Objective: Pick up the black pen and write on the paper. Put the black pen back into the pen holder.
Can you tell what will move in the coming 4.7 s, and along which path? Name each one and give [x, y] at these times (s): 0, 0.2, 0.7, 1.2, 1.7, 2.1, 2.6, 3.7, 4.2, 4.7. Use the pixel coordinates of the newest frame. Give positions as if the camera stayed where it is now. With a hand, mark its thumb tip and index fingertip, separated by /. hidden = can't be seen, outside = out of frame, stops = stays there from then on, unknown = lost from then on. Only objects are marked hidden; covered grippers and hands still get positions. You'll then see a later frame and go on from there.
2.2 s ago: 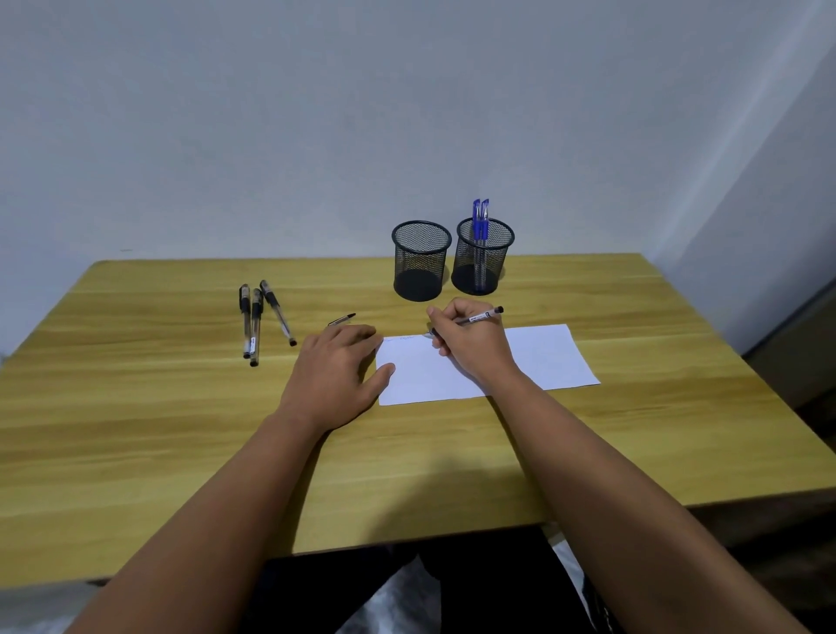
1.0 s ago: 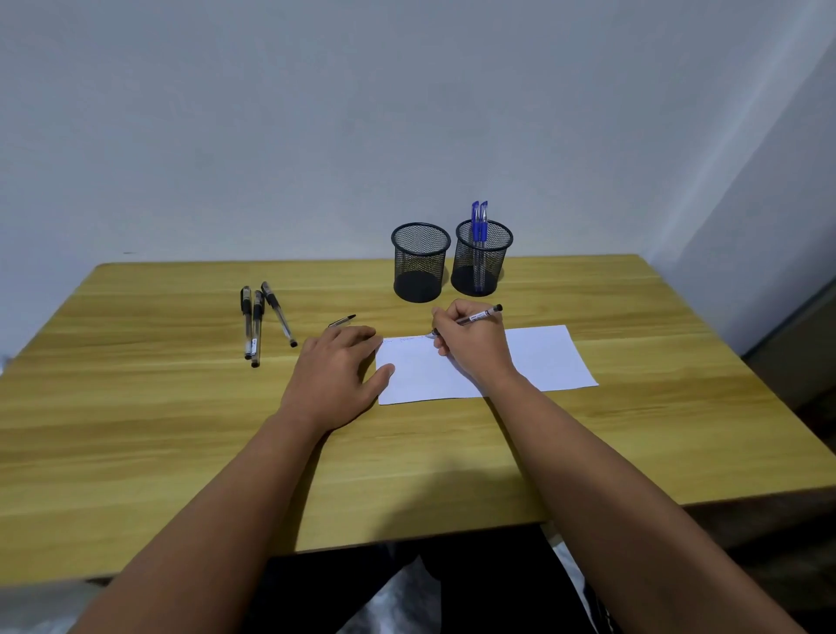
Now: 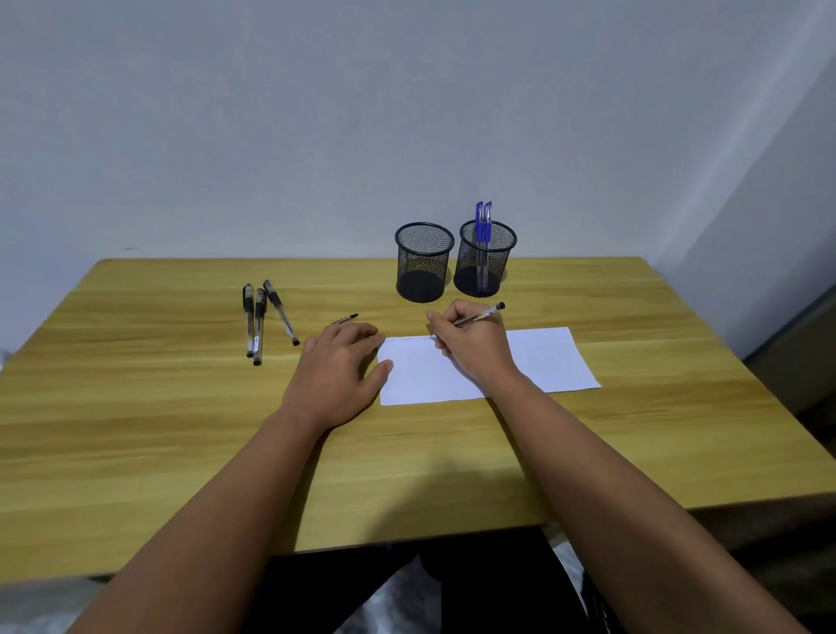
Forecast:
black pen: [470, 320] [467, 319] [470, 317] [471, 319] [474, 317] [482, 314] [489, 311] [428, 316] [415, 326] [437, 313]
black pen cap: [345, 319] [345, 319] [345, 319] [345, 319] [345, 319] [345, 319] [345, 319] [355, 316] [372, 313] [409, 291]
left hand: [386, 361]/[381, 337] [385, 362]/[381, 337] [385, 363]/[381, 337] [386, 363]/[382, 338] [386, 363]/[382, 338] [385, 363]/[382, 338] [386, 363]/[382, 338] [349, 321]/[352, 317] [355, 307]/[364, 302] [394, 279]/[403, 282]
right hand: [429, 315]/[440, 337] [429, 317]/[439, 339] [435, 314]/[445, 338] [440, 317]/[450, 339] [446, 315]/[450, 338] [455, 313]/[464, 337] [453, 306]/[461, 322] [426, 313]/[424, 320] [423, 333]/[421, 327] [442, 323]/[437, 317]

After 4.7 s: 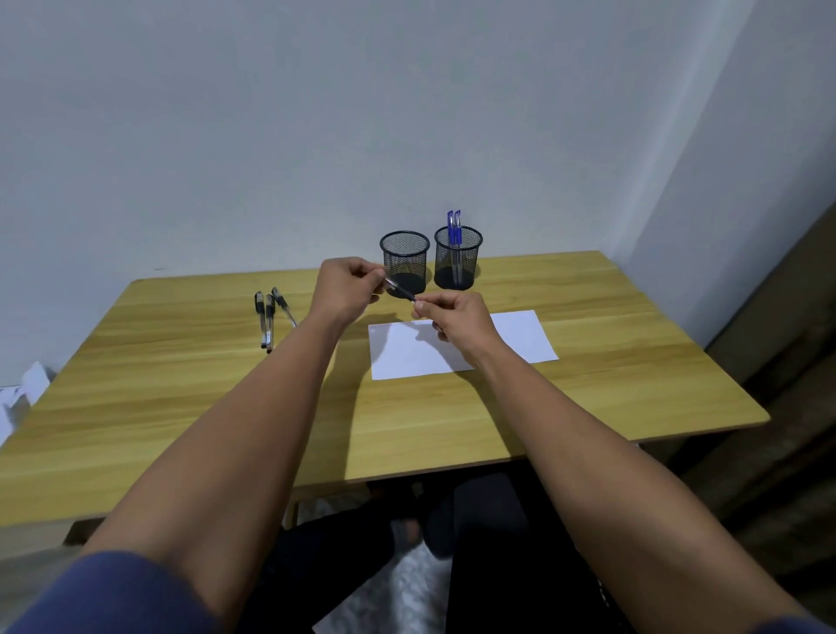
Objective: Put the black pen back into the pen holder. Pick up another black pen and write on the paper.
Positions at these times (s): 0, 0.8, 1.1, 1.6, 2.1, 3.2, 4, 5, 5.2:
black pen: [415, 299] [409, 219] [403, 247] stops
black pen: [286, 309] [286, 309] [286, 309] [286, 309] [304, 298] [494, 227] [470, 300] [461, 305] [460, 306]
black pen cap: [391, 282] [408, 189] [399, 224] stops
black pen cap: [277, 294] [277, 294] [277, 294] [277, 294] [285, 292] [369, 302] [355, 317] stops
left hand: [377, 273]/[385, 275] [421, 264]/[392, 256] [415, 266]/[386, 250] [279, 287]/[279, 279] [278, 299]/[273, 280] [370, 304]/[358, 324] [384, 353]/[378, 334] stops
right hand: [420, 308]/[415, 303] [407, 225]/[413, 224] [408, 239]/[418, 233] [317, 292]/[322, 293] [315, 304]/[329, 308] [487, 222]/[473, 244] [445, 300]/[446, 314] [430, 304]/[438, 319] [428, 305]/[437, 322]

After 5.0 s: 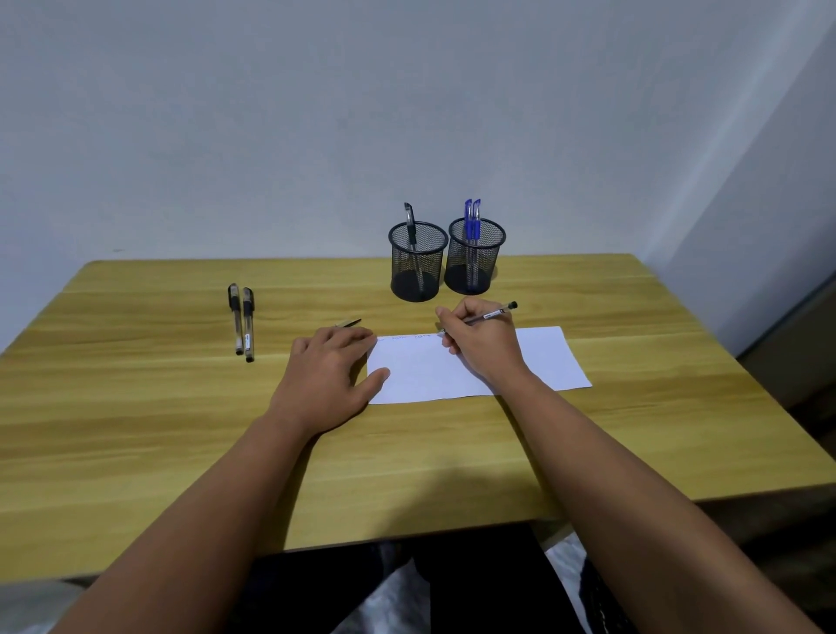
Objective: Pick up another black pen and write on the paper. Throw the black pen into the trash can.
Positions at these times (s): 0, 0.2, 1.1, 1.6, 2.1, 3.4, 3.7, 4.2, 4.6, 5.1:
black pen: [479, 318] [478, 318] [481, 315] [484, 317] [481, 317] [486, 313] [499, 309] [496, 310] [499, 283] [430, 312]
left hand: [383, 370]/[375, 341] [383, 370]/[375, 341] [383, 370]/[376, 341] [382, 369]/[375, 340] [383, 369]/[374, 340] [382, 368]/[375, 339] [383, 370]/[376, 342] [383, 369]/[375, 339] [340, 328]/[331, 312] [349, 323]/[353, 319]
right hand: [440, 312]/[449, 331] [438, 313]/[448, 334] [444, 309]/[455, 334] [448, 310]/[458, 335] [449, 313]/[455, 337] [459, 311]/[475, 334] [469, 309]/[480, 330] [460, 301]/[463, 321] [452, 270]/[471, 294] [430, 306]/[423, 310]

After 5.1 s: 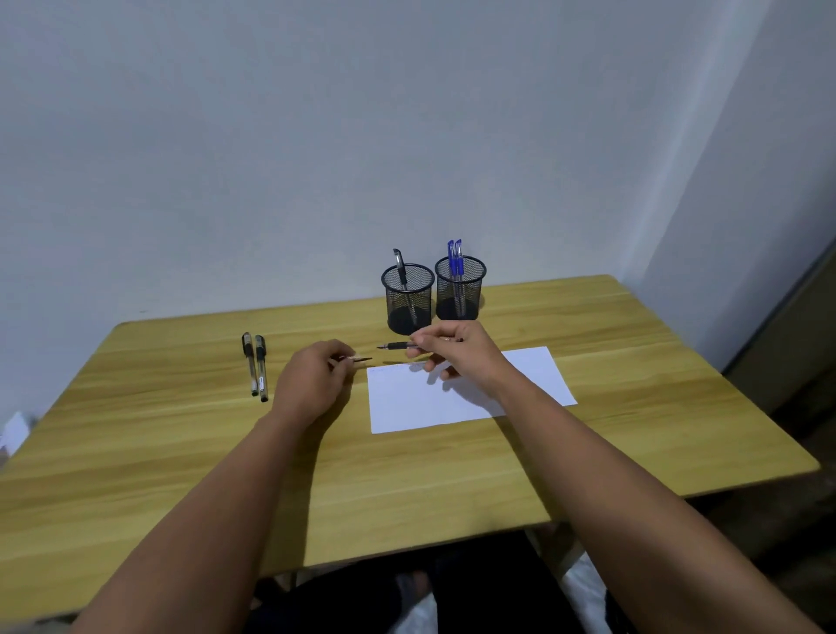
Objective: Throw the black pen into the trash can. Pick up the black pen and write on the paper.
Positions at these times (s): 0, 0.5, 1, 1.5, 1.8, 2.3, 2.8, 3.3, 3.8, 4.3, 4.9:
black pen: [421, 344] [422, 341] [426, 337] [422, 352] [430, 357] [543, 341] outside hidden hidden hidden hidden
black pen cap: [357, 359] [365, 355] [372, 351] [385, 358] [403, 357] [529, 312] outside hidden hidden hidden hidden
left hand: [350, 359]/[354, 355] [359, 355]/[366, 351] [358, 350]/[368, 345] [362, 355]/[372, 352] [382, 353]/[399, 351] [518, 321]/[510, 286] [727, 427]/[700, 394] [730, 434]/[704, 397] [707, 420]/[683, 394] [422, 340]/[414, 324] [247, 365]/[257, 354]
right hand: [420, 339]/[415, 343] [424, 336]/[420, 340] [434, 335]/[429, 337] [428, 350]/[424, 352] [432, 357]/[428, 357] [543, 351]/[543, 363] outside [813, 583]/[820, 594] outside [485, 328]/[487, 344] [261, 373]/[287, 371]

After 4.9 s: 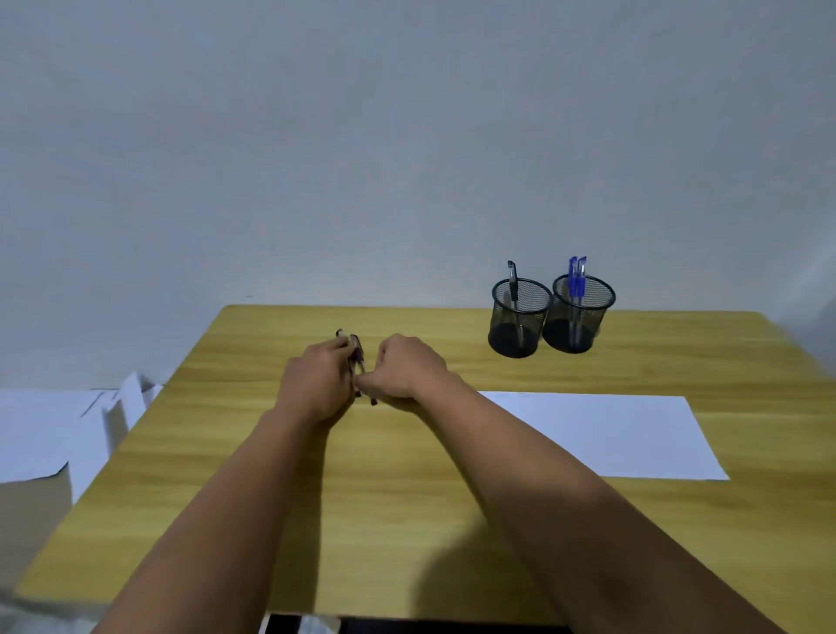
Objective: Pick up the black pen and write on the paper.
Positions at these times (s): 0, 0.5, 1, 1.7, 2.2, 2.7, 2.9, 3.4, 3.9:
black pen: [363, 369] [377, 368] [444, 342] [574, 338] [676, 351] [637, 372] [617, 386] stops
black pen: [349, 359] [351, 372] [362, 389] stops
black pen cap: [355, 344] [359, 345] [400, 348] [538, 359] [434, 376] [422, 376] stops
left hand: [345, 368]/[354, 357] [344, 375]/[355, 363] [393, 350]/[397, 344] [534, 353]/[536, 385] [430, 388]/[415, 395] [495, 426]/[483, 400] [490, 430]/[481, 402] [489, 430]/[482, 397] [489, 428]/[482, 395]
right hand: [359, 381]/[383, 380] [386, 377]/[403, 373] [465, 334]/[464, 337] [550, 312]/[541, 332] [627, 322]/[623, 340] [578, 348]/[581, 373] [562, 363]/[566, 387] stops

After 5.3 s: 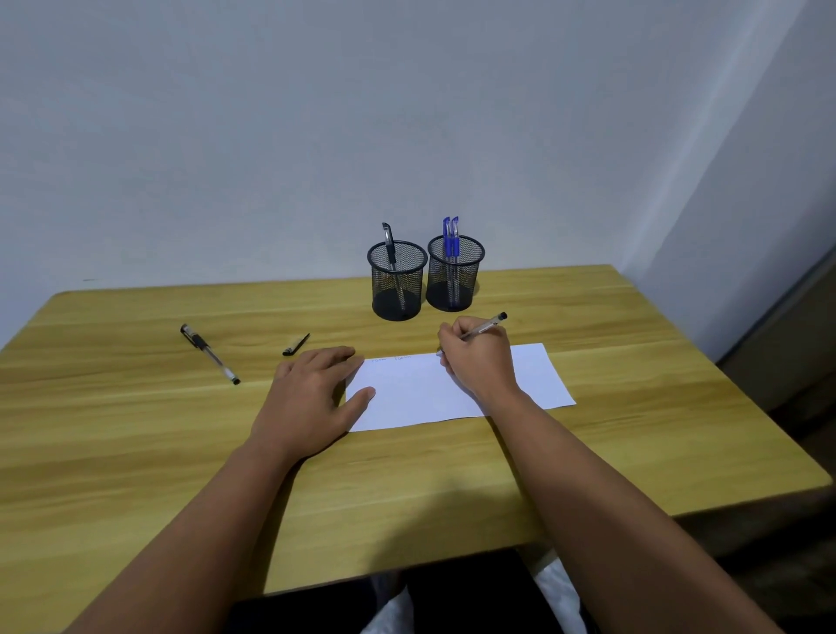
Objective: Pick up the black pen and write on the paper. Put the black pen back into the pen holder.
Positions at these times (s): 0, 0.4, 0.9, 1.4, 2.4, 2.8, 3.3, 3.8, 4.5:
black pen: [474, 332] [477, 330] [478, 328] [478, 330] [505, 321] [516, 298] [489, 308] [426, 334] [409, 337]
black pen cap: [297, 345] [297, 345] [297, 345] [297, 345] [297, 345] [302, 346] [308, 347] [342, 342] [365, 321]
left hand: [367, 388]/[362, 359] [367, 390]/[361, 360] [368, 389]/[362, 358] [368, 390]/[362, 358] [368, 389]/[362, 359] [348, 359]/[338, 332] [300, 345]/[298, 342] [337, 344]/[348, 335] [364, 314]/[367, 312]
right hand: [444, 332]/[455, 356] [450, 331]/[462, 355] [452, 332]/[468, 353] [457, 336]/[472, 352] [478, 324]/[475, 336] [480, 275]/[493, 306] [487, 291]/[477, 306] [426, 333]/[421, 336] [413, 346]/[409, 337]

